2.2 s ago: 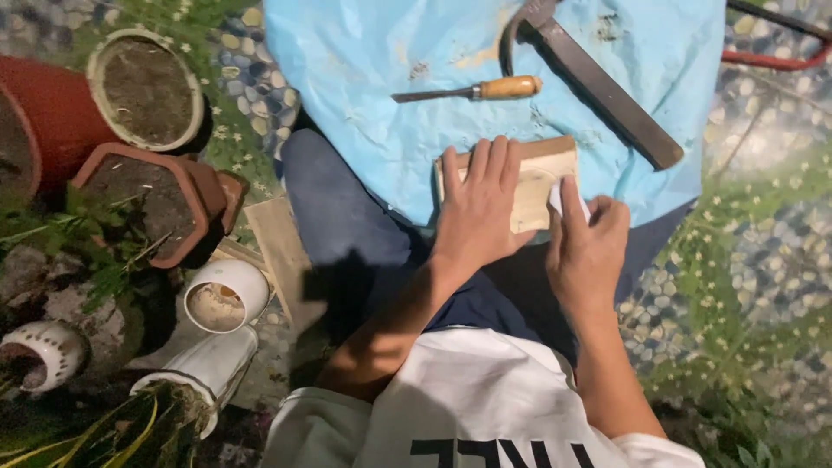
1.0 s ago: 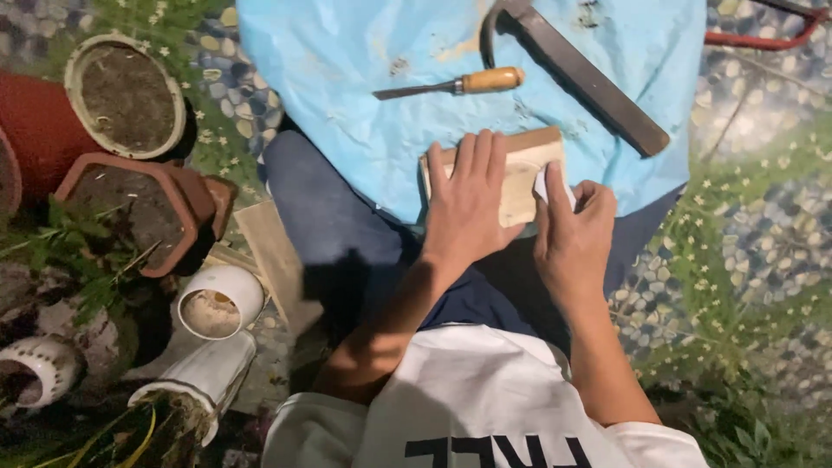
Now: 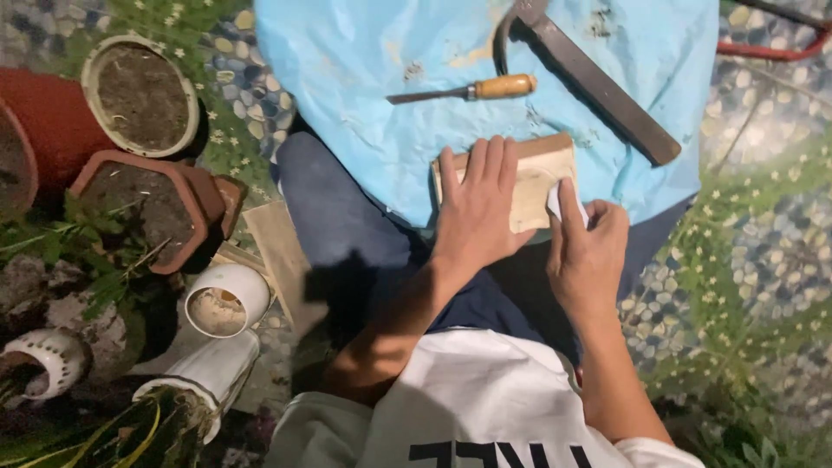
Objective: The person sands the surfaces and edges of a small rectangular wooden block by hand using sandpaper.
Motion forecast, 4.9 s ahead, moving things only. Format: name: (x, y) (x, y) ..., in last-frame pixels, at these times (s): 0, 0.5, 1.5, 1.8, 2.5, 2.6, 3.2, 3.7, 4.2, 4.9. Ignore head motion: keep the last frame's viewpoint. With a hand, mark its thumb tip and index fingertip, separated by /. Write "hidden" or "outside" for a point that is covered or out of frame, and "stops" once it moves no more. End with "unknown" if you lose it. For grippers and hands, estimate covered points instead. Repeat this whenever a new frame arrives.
folded white sandpaper: (555, 200) (553, 196) (552, 202) (551, 203) (547, 194) (547, 192) (544, 187) (544, 202) stops
right hand: (555, 215)/(561, 177) (553, 215)/(559, 177) (550, 217)/(560, 178) (549, 218)/(558, 179) (545, 210)/(552, 173) (545, 211)/(553, 174) (540, 207)/(548, 171) (541, 217)/(551, 177) (547, 218)/(555, 177) (552, 222)/(554, 180)

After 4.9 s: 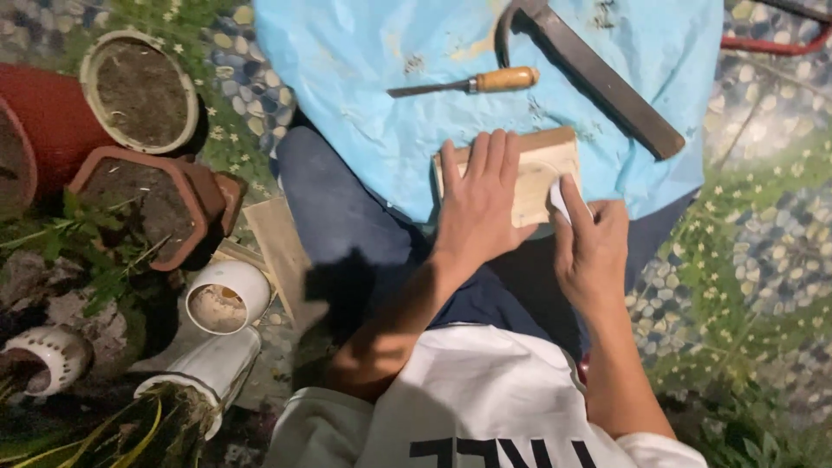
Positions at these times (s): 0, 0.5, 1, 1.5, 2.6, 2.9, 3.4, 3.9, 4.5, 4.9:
folded white sandpaper: (558, 196) (559, 190) (559, 191) (556, 182) (561, 195) (557, 191) (552, 181) (621, 198) (645, 219) (642, 221)
small rectangular wooden block: (508, 181) (506, 182) (507, 176) (504, 178) (507, 178) (504, 174) (501, 175) (505, 176) (515, 174) (521, 167)
left hand: (527, 217)/(512, 134) (525, 219)/(513, 136) (530, 213)/(513, 132) (526, 214)/(509, 132) (528, 213)/(512, 132) (525, 212)/(508, 128) (522, 217)/(506, 133) (529, 215)/(510, 129) (546, 205)/(515, 121) (553, 206)/(521, 117)
right hand: (559, 217)/(562, 174) (561, 212)/(563, 169) (561, 214)/(563, 170) (558, 208)/(560, 168) (563, 216)/(565, 172) (559, 210)/(559, 167) (552, 207)/(556, 167) (621, 222)/(625, 177) (643, 240)/(646, 202) (639, 244)/(642, 206)

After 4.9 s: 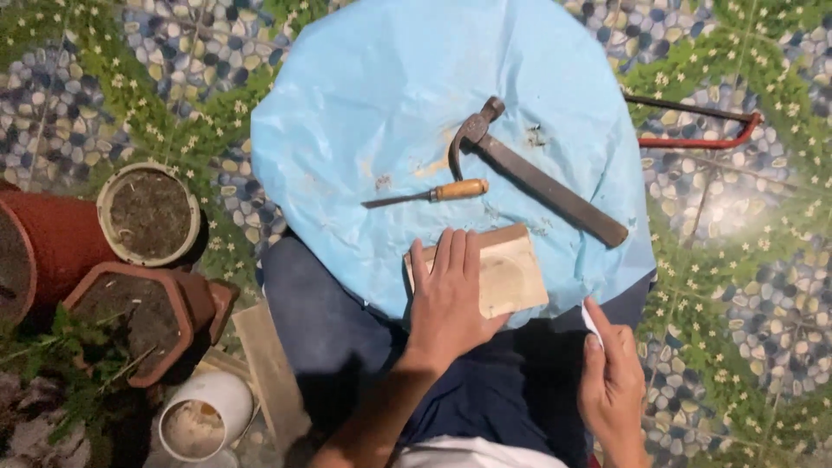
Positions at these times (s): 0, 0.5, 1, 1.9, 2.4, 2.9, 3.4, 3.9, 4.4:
folded white sandpaper: (589, 320) (556, 308) (516, 278) (519, 282) (513, 295) (514, 300) (509, 298) (508, 294) (512, 291)
left hand: (509, 308)/(470, 235) (507, 312)/(472, 234) (503, 315)/(471, 236) stops
right hand: (590, 342)/(586, 306) (561, 328)/(557, 293) (520, 297)/(517, 263) (521, 300)/(516, 263) (517, 315)/(512, 284) (520, 315)/(513, 284) (514, 315)/(511, 283) (513, 307)/(508, 277) (516, 307)/(512, 276)

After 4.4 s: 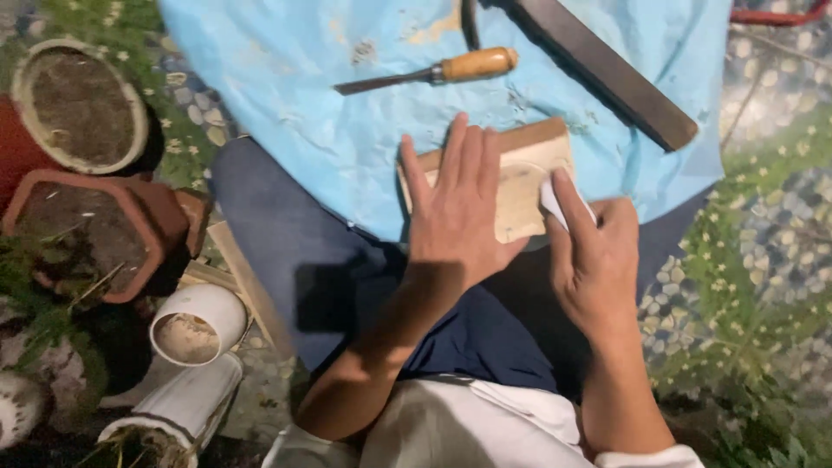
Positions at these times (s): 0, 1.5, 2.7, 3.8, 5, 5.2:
folded white sandpaper: (550, 198) (568, 191) (569, 189) (568, 213) (563, 318) (560, 320)
small rectangular wooden block: (489, 186) (496, 182) (497, 182) (486, 185) (502, 273) (498, 276)
left hand: (525, 226)/(487, 129) (534, 228)/(501, 118) (539, 228)/(503, 119) (512, 237)/(506, 140) (512, 301)/(524, 252) (513, 297)/(522, 254)
right hand: (553, 219)/(553, 177) (568, 216)/(571, 169) (570, 220)/(572, 173) (564, 239)/(575, 199) (555, 328)/(572, 308) (552, 326)/(572, 311)

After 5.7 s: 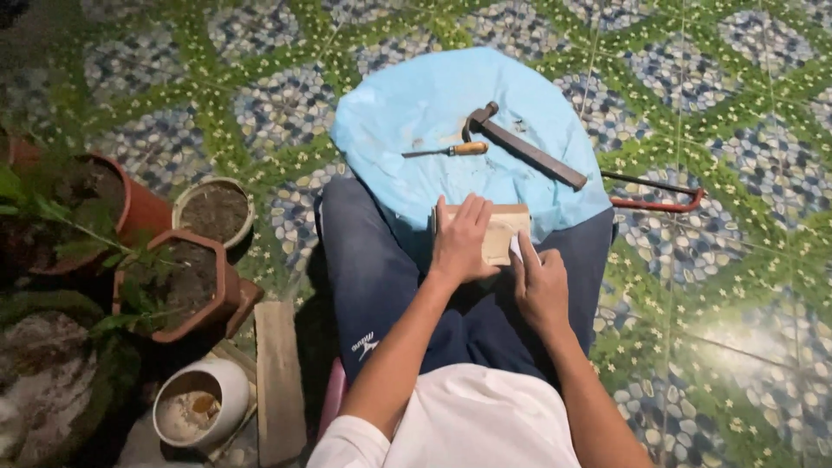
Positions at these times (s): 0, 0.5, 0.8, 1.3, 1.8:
folded white sandpaper: (516, 244) (518, 237) (515, 208) stops
small rectangular wooden block: (482, 235) (482, 234) (480, 216) (478, 210) (479, 202)
left hand: (492, 271)/(490, 206) (502, 265)/(487, 207) (499, 247)/(488, 191) (493, 239)/(489, 181) (500, 234)/(495, 177)
right hand: (514, 259)/(517, 231) (521, 245)/(519, 221) (517, 221)/(515, 194) stops

